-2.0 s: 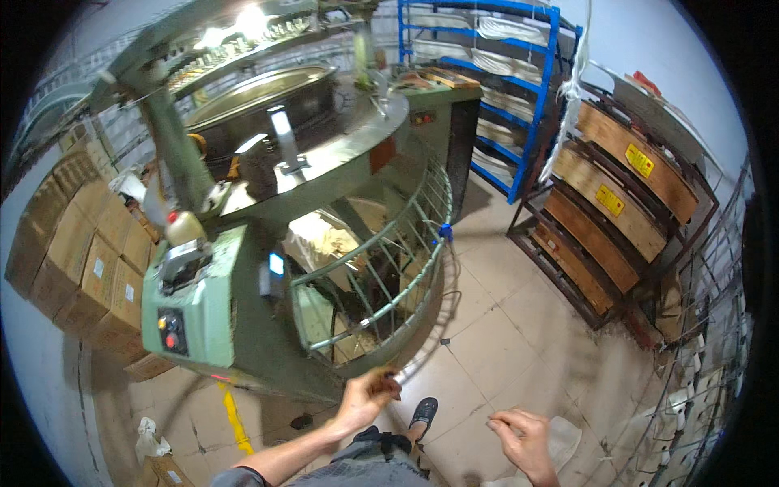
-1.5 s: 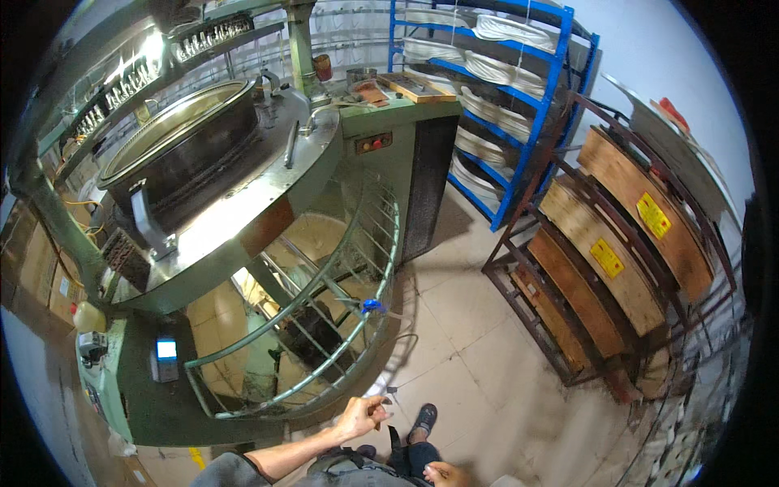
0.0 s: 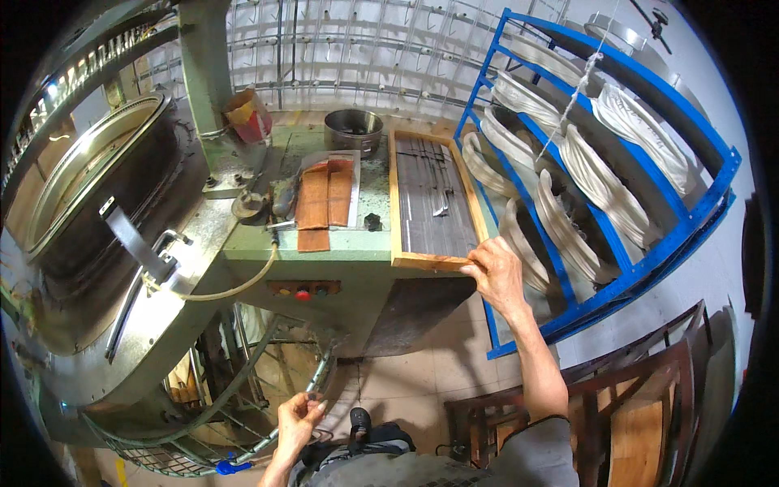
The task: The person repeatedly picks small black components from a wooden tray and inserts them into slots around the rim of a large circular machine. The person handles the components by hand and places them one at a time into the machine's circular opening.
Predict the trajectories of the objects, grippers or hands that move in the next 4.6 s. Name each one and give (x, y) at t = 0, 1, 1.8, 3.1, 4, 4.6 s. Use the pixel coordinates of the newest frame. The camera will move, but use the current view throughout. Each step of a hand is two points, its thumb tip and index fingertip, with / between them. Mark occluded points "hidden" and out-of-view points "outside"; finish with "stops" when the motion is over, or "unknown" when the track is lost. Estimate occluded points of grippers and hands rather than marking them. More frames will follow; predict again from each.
bundle of thin dark metal needles: hidden (435, 210) (437, 210) (424, 201) (438, 199) (406, 226)
left hand: (323, 404)/(321, 397) (433, 213)/(429, 183) (437, 215)/(434, 192) (419, 201)/(413, 183) (434, 198)/(426, 180) (403, 233)/(394, 198)
right hand: (465, 270)/(472, 261) (436, 207)/(445, 205) (442, 210)/(443, 207) (446, 215)/(441, 205) (442, 201)/(438, 188) (406, 245)/(403, 211)

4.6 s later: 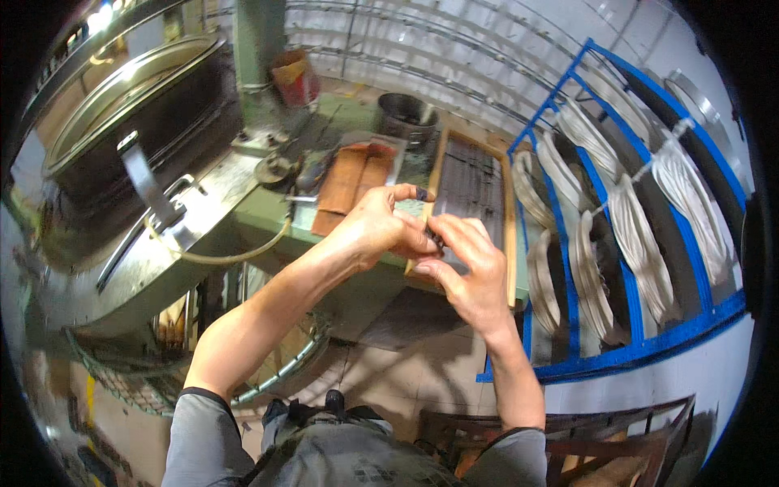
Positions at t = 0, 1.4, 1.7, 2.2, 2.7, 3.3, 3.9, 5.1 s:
bundle of thin dark metal needles: (433, 237) (140, 417) (125, 403) (104, 368) (87, 349) (71, 336) (59, 238) (101, 131)
left hand: (428, 244)/(430, 202) (136, 426)/(136, 390) (121, 412)/(121, 373) (97, 376)/(98, 343) (77, 353)/(86, 323) (73, 345)/(73, 330) (62, 242)/(60, 238) (92, 133)/(89, 127)
right hand: (427, 259)/(434, 222) (152, 433)/(130, 402) (136, 421)/(111, 383) (112, 384)/(97, 350) (93, 366)/(83, 330) (77, 352)/(65, 331) (59, 245)/(57, 232) (102, 127)/(107, 124)

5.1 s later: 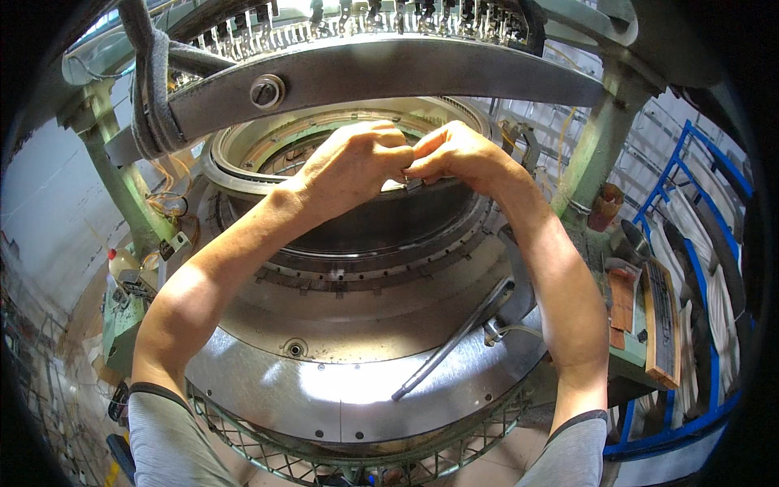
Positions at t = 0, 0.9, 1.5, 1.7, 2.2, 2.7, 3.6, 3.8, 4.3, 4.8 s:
bundle of thin dark metal needles: (410, 178) (410, 178) (411, 178) (411, 177) (411, 177) (414, 176) (414, 177) (416, 177) (426, 174) (430, 172)
left hand: (395, 173)/(402, 164) (387, 169)/(401, 167) (393, 171)/(394, 169) (398, 172)/(396, 167) (389, 170)/(398, 164) (402, 171)/(403, 169) (411, 173)/(414, 163) (412, 174)/(417, 163) (424, 172)/(429, 161) (425, 173)/(429, 159)
right hand: (409, 172)/(403, 167) (408, 172)/(400, 166) (406, 171)/(401, 166) (407, 173)/(403, 166) (408, 172)/(403, 166) (416, 173)/(409, 165) (416, 172)/(415, 168) (420, 171)/(415, 166) (427, 167)/(423, 163) (434, 167)/(420, 160)

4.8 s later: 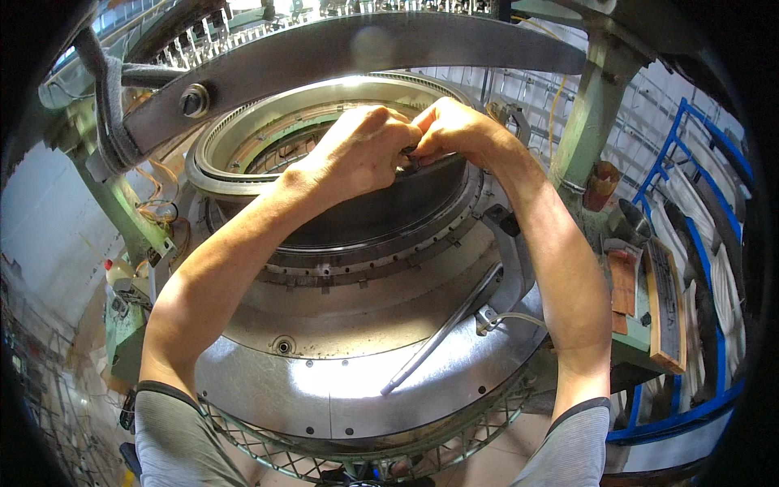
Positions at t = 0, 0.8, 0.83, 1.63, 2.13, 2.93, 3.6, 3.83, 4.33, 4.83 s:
left hand: (404, 160)/(406, 145) (411, 156)/(416, 144) (412, 156)/(417, 144) (412, 156)/(418, 144) (411, 151)/(420, 142) (414, 157)/(425, 144) (417, 156)/(431, 146) stops
right hand: (414, 154)/(400, 147) (417, 153)/(403, 146) (418, 153)/(405, 146) (411, 155)/(403, 147) (418, 151)/(411, 142) (415, 142)/(411, 144) (412, 139)/(415, 145) (406, 138)/(416, 147) (409, 140)/(419, 147) (415, 140)/(419, 144)

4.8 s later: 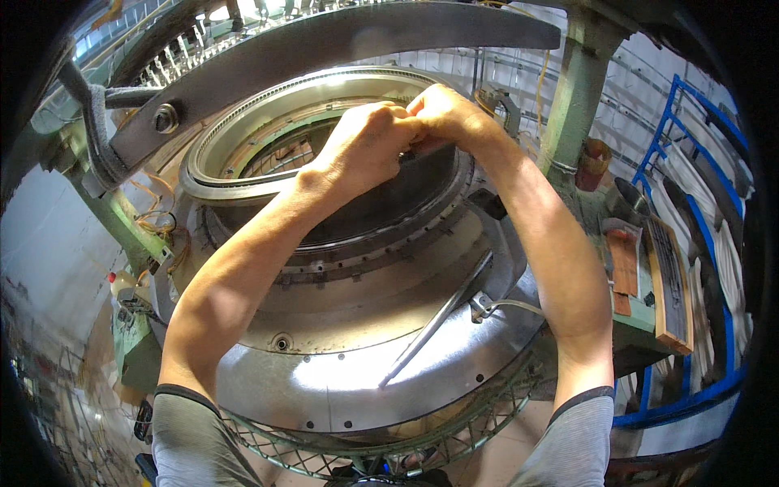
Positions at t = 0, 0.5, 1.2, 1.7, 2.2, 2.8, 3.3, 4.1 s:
bundle of thin dark metal needles: (408, 152) (384, 156) (369, 163) (376, 160) (394, 147) hidden hidden hidden
left hand: (395, 144)/(415, 132) (364, 134)/(365, 115) (370, 168)/(361, 142) (363, 153)/(359, 144) (389, 149)/(376, 135) (384, 133)/(372, 128) (407, 145)/(378, 138) (280, 183)/(277, 152)
right hand: (398, 132)/(402, 136) (404, 153)/(400, 143) (384, 169)/(376, 154) (378, 174)/(375, 159) (468, 155)/(470, 145) (560, 369)/(572, 361) (522, 338)/(554, 327) (525, 343)/(557, 327)

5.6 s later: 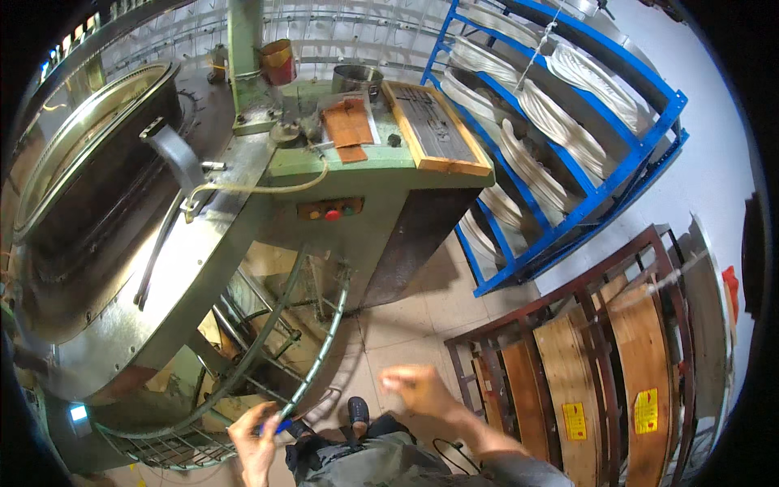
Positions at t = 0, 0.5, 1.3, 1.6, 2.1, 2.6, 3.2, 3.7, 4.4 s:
bundle of thin dark metal needles: hidden hidden (435, 126) (429, 130) (427, 127) (426, 126) (426, 117) (432, 111) (402, 179)
left hand: (276, 418)/(270, 407) (367, 317)/(366, 298) (424, 129)/(427, 120) (418, 137)/(421, 130) (429, 135)/(423, 127) (431, 137)/(423, 125) (424, 128)/(421, 106) (429, 114)/(412, 108) (409, 182)/(383, 171)
right hand: (385, 380)/(379, 376) (471, 218)/(469, 211) (441, 126)/(434, 121) (434, 129)/(432, 128) (431, 127)/(431, 124) (432, 129)/(430, 125) (435, 117)/(429, 116) (434, 122)/(429, 99) (408, 197)/(396, 164)

